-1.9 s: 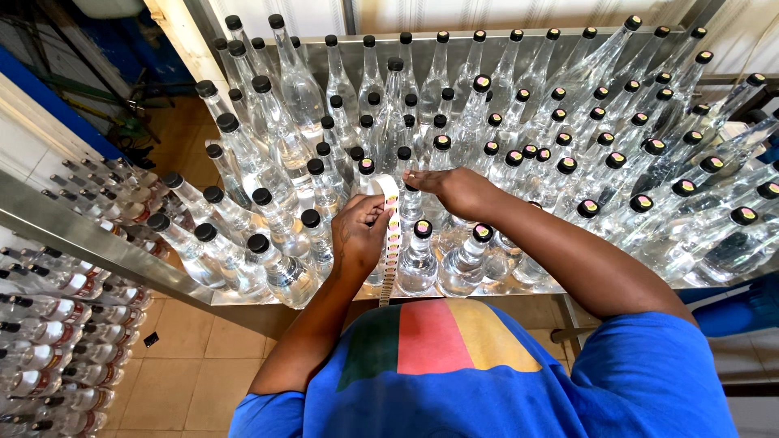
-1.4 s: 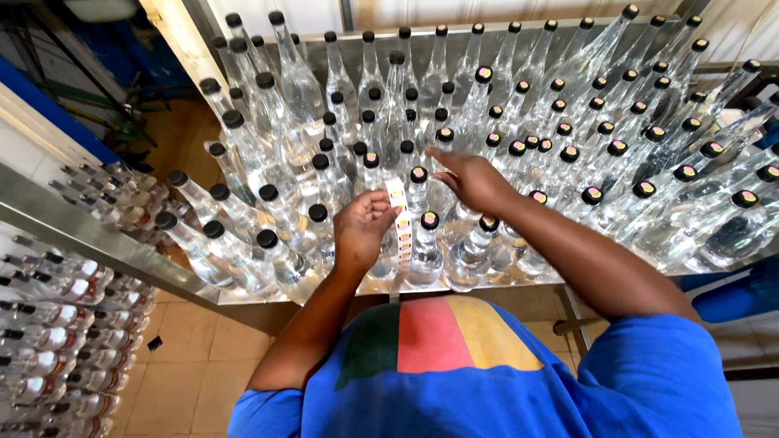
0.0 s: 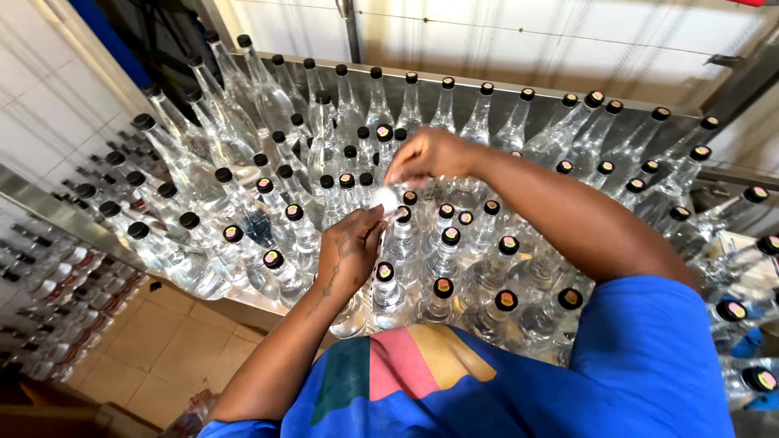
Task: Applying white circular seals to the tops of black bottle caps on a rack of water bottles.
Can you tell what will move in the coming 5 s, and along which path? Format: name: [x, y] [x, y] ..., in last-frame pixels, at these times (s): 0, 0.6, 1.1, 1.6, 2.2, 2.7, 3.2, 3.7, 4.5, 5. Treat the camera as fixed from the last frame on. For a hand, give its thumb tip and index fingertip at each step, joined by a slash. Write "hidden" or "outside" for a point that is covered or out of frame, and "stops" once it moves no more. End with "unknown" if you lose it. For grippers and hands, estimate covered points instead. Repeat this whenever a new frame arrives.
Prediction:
white strip of round stickers: [385, 207] [372, 255] [365, 259] [364, 260] [362, 261] [349, 266] [337, 250] [333, 250] [339, 250] [354, 252]
left hand: [383, 223]/[383, 214] [375, 228]/[374, 217] [362, 225]/[362, 219] [358, 224]/[357, 220] [362, 221]/[358, 211] [342, 223]/[344, 210] [321, 233]/[319, 217] [319, 231]/[317, 218] [327, 235]/[323, 220] [348, 225]/[346, 218]
right hand: [396, 178]/[389, 175] [449, 153]/[434, 139] [455, 153]/[432, 139] [453, 160]/[432, 138] [354, 223]/[347, 205] [346, 206]/[339, 205] [370, 170]/[369, 171] [379, 191]/[376, 183] [378, 193]/[372, 178] [348, 223]/[346, 203]

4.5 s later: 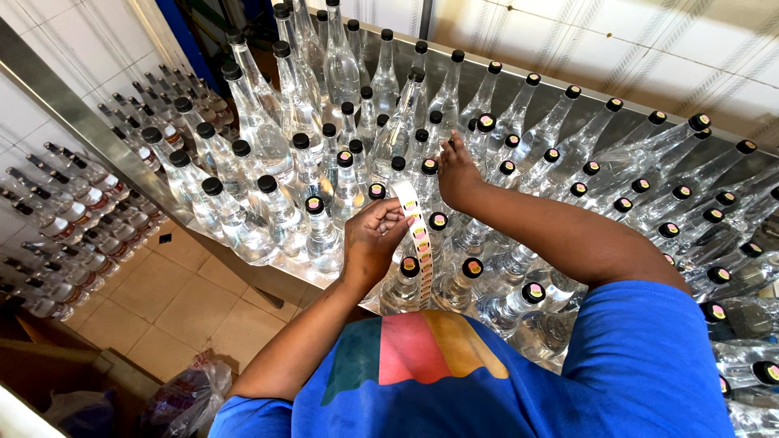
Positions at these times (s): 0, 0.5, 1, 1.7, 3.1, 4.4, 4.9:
white strip of round stickers: [420, 237] [436, 241] [469, 239] [449, 254] [400, 260] [283, 181] [274, 181]
left hand: [409, 220]/[407, 203] [431, 213]/[429, 204] [467, 221]/[474, 212] [446, 227]/[443, 213] [392, 220]/[392, 218] [280, 183]/[284, 175] [271, 184]/[276, 173]
right hand: [451, 182]/[443, 166] [438, 212]/[437, 190] [484, 194]/[474, 195] [485, 135]/[464, 118] [389, 236]/[387, 207] [487, 155]/[480, 149] [486, 158]/[476, 153]

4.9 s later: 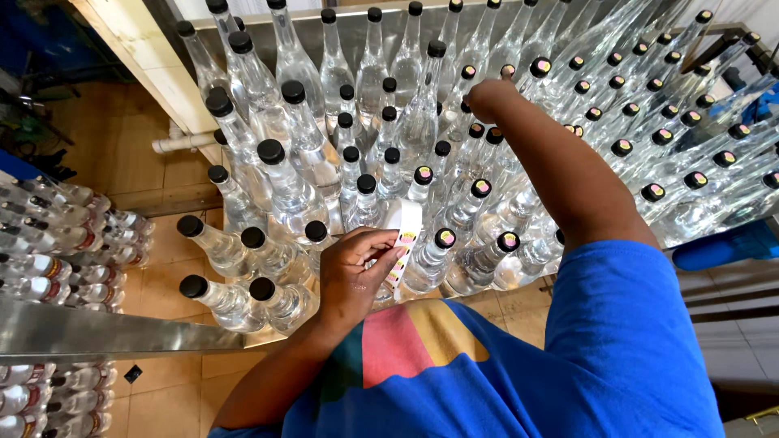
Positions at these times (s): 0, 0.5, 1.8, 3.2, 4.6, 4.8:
white strip of round stickers: [404, 245] [406, 240] [400, 228] [385, 237] stops
round pink and yellow sticker: hidden hidden [417, 180] [439, 143] [443, 151] [443, 151]
left hand: [402, 249]/[399, 235] [403, 245]/[400, 231] [403, 214]/[400, 213] [382, 210]/[377, 210] [382, 226]/[379, 210] [385, 222]/[382, 211]
right hand: [489, 101]/[465, 100] [478, 114]/[467, 97] [420, 176]/[415, 176] [466, 149]/[448, 147] [422, 47]/[418, 31] [417, 53]/[414, 33]

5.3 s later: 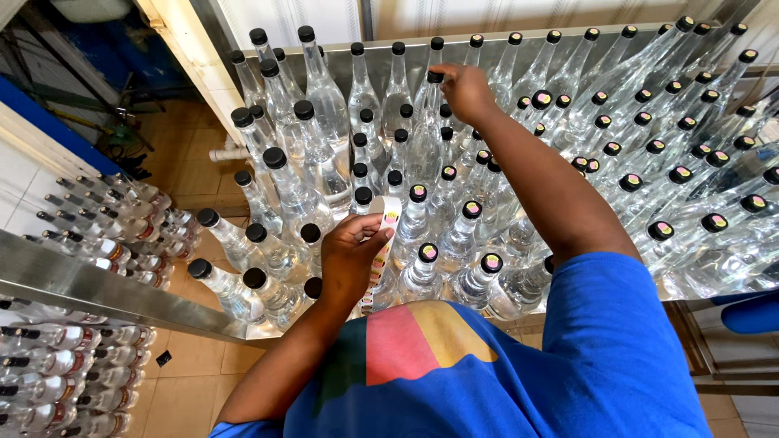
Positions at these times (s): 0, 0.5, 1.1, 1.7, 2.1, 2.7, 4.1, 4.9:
white strip of round stickers: [385, 246] [378, 242] [382, 245] [367, 240] [375, 245] [370, 241] [382, 232] [380, 239]
left hand: [388, 228]/[387, 220] [384, 220]/[378, 217] [392, 220]/[383, 217] [382, 224]/[376, 223] [382, 220]/[376, 220] [371, 210]/[364, 217] [381, 221]/[376, 199] [379, 225]/[374, 207]
right hand: [442, 85]/[430, 68] [387, 203]/[386, 186] [440, 117]/[433, 121] [451, 138]/[443, 131] [453, 143]/[448, 138] [401, 161]/[406, 146] [397, 156]/[388, 157] [457, 123]/[445, 106]

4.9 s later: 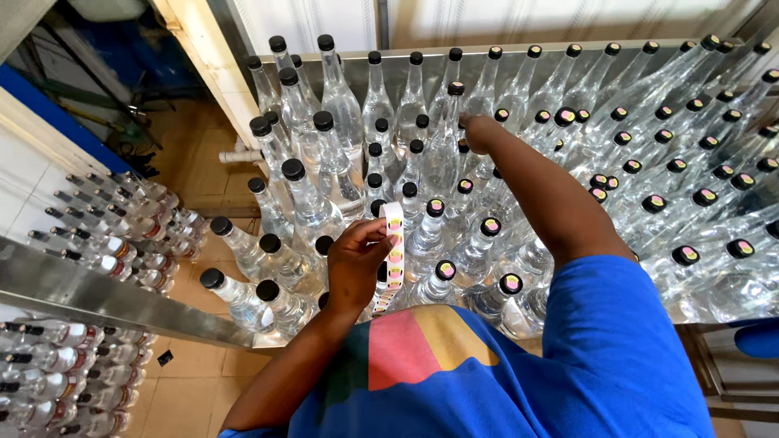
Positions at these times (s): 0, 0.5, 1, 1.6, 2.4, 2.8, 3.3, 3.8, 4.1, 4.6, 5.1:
white strip of round stickers: [394, 253] [391, 256] [395, 266] [400, 263] [382, 261] [387, 256] [389, 271] [379, 261] [376, 259] [378, 259] [383, 265]
round pink and yellow sticker: hidden hidden hidden [402, 202] [412, 188] [414, 188] [414, 188] [414, 188] hidden hidden hidden
left hand: [393, 239]/[389, 221] [389, 241]/[384, 227] [395, 242]/[391, 235] [400, 260]/[399, 236] [383, 246]/[380, 236] [388, 239]/[386, 238] [390, 237]/[384, 238] [378, 238]/[374, 237] [372, 238]/[366, 238] [373, 238]/[368, 238] [372, 229]/[370, 241]
right hand: [471, 134]/[459, 116] [479, 141]/[468, 126] [394, 240]/[389, 213] [413, 198]/[405, 199] [436, 193]/[409, 187] [427, 178]/[412, 170] [387, 241]/[379, 235] [384, 173]/[379, 173] [383, 186]/[364, 174] [389, 188]/[366, 180] [367, 220]/[356, 194]

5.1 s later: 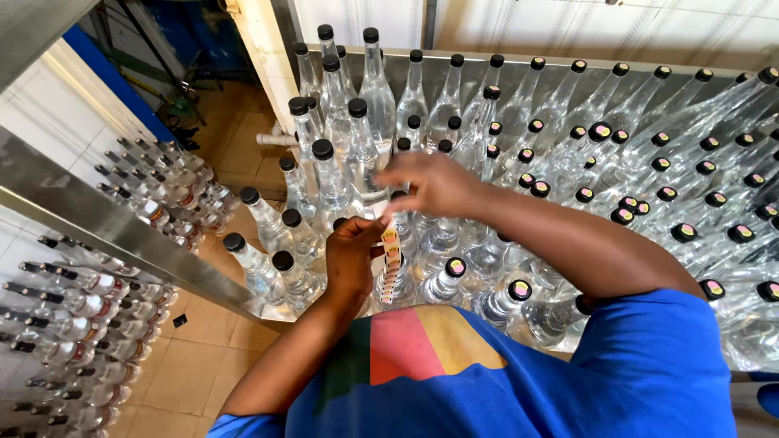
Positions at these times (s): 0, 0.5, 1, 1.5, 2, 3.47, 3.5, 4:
white strip of round stickers: [391, 255] [390, 227] [380, 240] [376, 243] [376, 247] [383, 240] stops
left hand: [385, 219]/[382, 231] [391, 232]/[388, 215] [385, 241]/[383, 226] [381, 232]/[381, 226] [383, 228]/[384, 227] [386, 240]/[388, 236] stops
right hand: [381, 209]/[374, 183] [392, 206]/[378, 210] [406, 139]/[402, 133] [417, 154]/[398, 144] [416, 160]/[408, 138] [455, 151]/[448, 141] [455, 152]/[448, 141] [439, 173]/[444, 141]

